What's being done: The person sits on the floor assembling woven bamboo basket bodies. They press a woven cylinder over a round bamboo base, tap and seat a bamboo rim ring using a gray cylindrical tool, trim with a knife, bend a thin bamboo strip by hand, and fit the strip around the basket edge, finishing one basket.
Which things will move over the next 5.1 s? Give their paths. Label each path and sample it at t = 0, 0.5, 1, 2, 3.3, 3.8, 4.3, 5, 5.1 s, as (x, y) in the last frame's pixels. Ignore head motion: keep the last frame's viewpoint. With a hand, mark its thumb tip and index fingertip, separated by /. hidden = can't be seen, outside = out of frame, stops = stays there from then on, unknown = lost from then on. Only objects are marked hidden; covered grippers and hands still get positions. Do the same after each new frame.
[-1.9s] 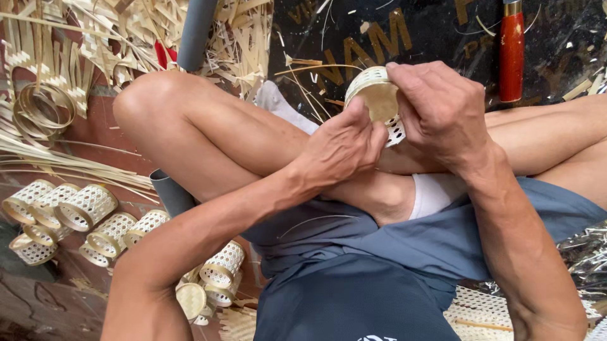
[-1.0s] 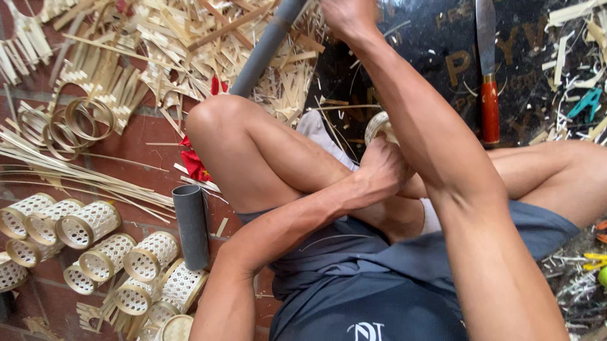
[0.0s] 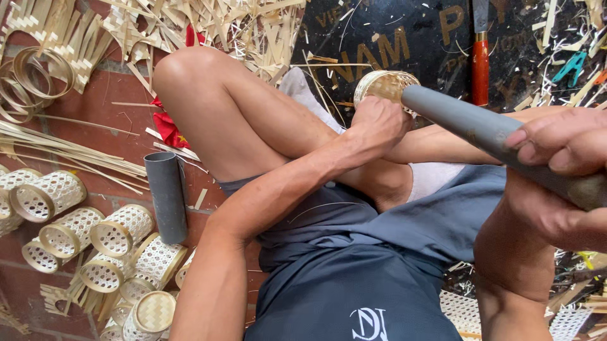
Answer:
woven bamboo basket with round base: (386, 93) (387, 90) (387, 89) (385, 86) (389, 87) (387, 85) (407, 78) (411, 71) (410, 70)
long gray cylindrical pipe tool: (493, 135) (417, 82) (424, 78) (468, 61) (430, 67) (438, 30) (549, 111) (458, 37) (458, 43)
left hand: (401, 119)/(395, 123) (402, 119)/(396, 123) (403, 116)/(400, 114) (402, 120)/(401, 117) (403, 118)/(396, 122) (399, 123)/(397, 122) (408, 115)/(421, 81) (388, 86)/(392, 59) (388, 87)/(392, 59)
right hand: (519, 186)/(540, 150) (426, 167)/(448, 125) (443, 154)/(465, 116) (483, 100)/(471, 71) (469, 103)/(459, 84) (478, 98)/(466, 74) (592, 207)/(588, 194) (496, 114)/(510, 81) (493, 118)/(504, 83)

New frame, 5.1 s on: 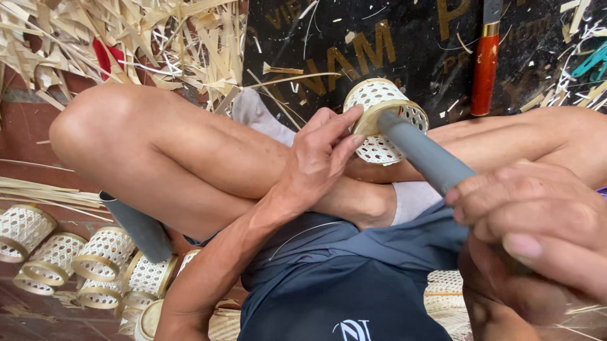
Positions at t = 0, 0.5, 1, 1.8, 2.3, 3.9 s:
woven bamboo basket with round base: (383, 120) (390, 121) (393, 122) (408, 138) (410, 142) (410, 148)
long gray cylindrical pipe tool: (432, 163) (426, 160) (520, 204) (484, 172) (506, 196) (459, 223)
left hand: (358, 139)/(361, 108) (363, 140)/(364, 110) (366, 140)/(364, 108) (390, 146)/(396, 118) (395, 145)/(399, 120) (388, 146)/(387, 130)
right hand: (466, 265)/(480, 246) (483, 256)/(500, 235) (498, 253)/(491, 240) (524, 233)/(545, 236) (526, 268)/(561, 267) (508, 315)/(523, 271)

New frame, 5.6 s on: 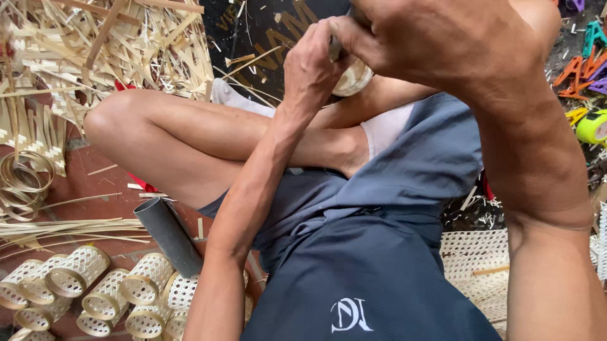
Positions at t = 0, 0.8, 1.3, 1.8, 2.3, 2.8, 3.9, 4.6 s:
woven bamboo basket with round base: (352, 74) hidden hidden (352, 62) (346, 55) (341, 66) hidden (339, 57)
long gray cylindrical pipe tool: hidden hidden hidden (366, 28) (369, 53) (342, 47) hidden (361, 59)
left hand: (349, 56)/(338, 25) (352, 49)/(342, 38) (343, 45)/(338, 25) (337, 63)/(324, 27) (319, 63)/(320, 25) (339, 65)/(328, 28) (341, 63)/(331, 32) (336, 79)/(316, 18)

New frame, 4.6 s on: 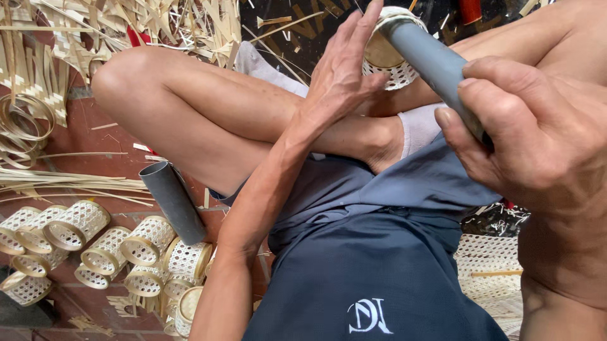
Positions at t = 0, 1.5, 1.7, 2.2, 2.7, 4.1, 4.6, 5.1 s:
woven bamboo basket with round base: (392, 49) hidden (406, 52) (398, 70) (385, 117) (325, 113) (328, 113) (331, 113)
long gray cylindrical pipe tool: (438, 70) hidden (445, 23) outside outside hidden hidden hidden
left hand: (381, 73)/outside (395, 49)/(391, 22) (386, 34)/(385, 1) (351, 48)/(357, 19) (342, 80)/(347, 42) (304, 130)/(288, 91) (326, 117)/(321, 98) (327, 122)/(320, 97)

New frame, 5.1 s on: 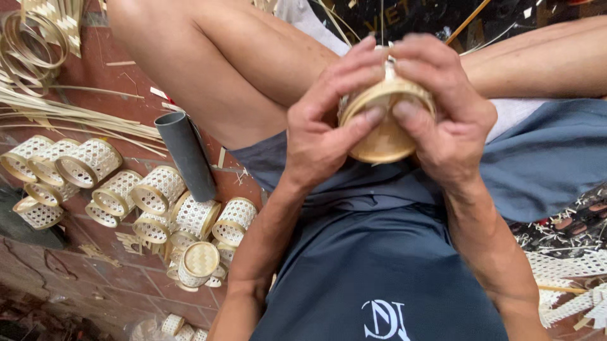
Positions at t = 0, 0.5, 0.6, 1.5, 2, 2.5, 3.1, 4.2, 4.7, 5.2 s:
woven bamboo basket with round base: (386, 109) (375, 132) (373, 131) (371, 120) (415, 84) (417, 96) (433, 91) (443, 168) (447, 210) (460, 227)
left hand: (377, 116)/(376, 86) (368, 173)/(368, 156) (367, 176)/(366, 160) (366, 144)/(364, 131) (362, 97)/(367, 57) (368, 105)/(374, 75) (383, 129)/(380, 88) (358, 112)/(397, 70) (353, 147)/(415, 102) (377, 196)/(422, 125)
right hand: (402, 110)/(403, 67) (399, 173)/(401, 152) (397, 174)/(402, 156) (395, 150)/(406, 128) (470, 82)/(465, 54) (469, 109)/(469, 83) (458, 124)/(500, 74) (491, 200)/(487, 174) (498, 192)/(484, 160) (476, 205)/(493, 172)

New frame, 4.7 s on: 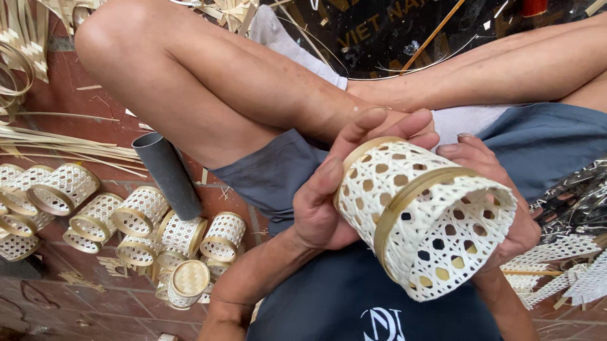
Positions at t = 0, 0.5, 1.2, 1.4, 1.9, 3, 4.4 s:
woven bamboo basket with round base: (422, 216) (435, 230) (422, 239) (431, 250) (414, 246) (395, 217) (406, 208)
left hand: (334, 166)/(386, 120) (359, 209)/(396, 136) (336, 173)/(396, 165) (340, 177)/(402, 176) (328, 178)/(390, 172) (384, 171)/(401, 173) (355, 144)/(394, 150)
right hand: (465, 197)/(452, 166) (447, 209)/(460, 177) (430, 215)/(418, 200) (430, 215)/(426, 209) (450, 216)/(447, 188) (384, 236)/(365, 214) (437, 173)/(417, 163)

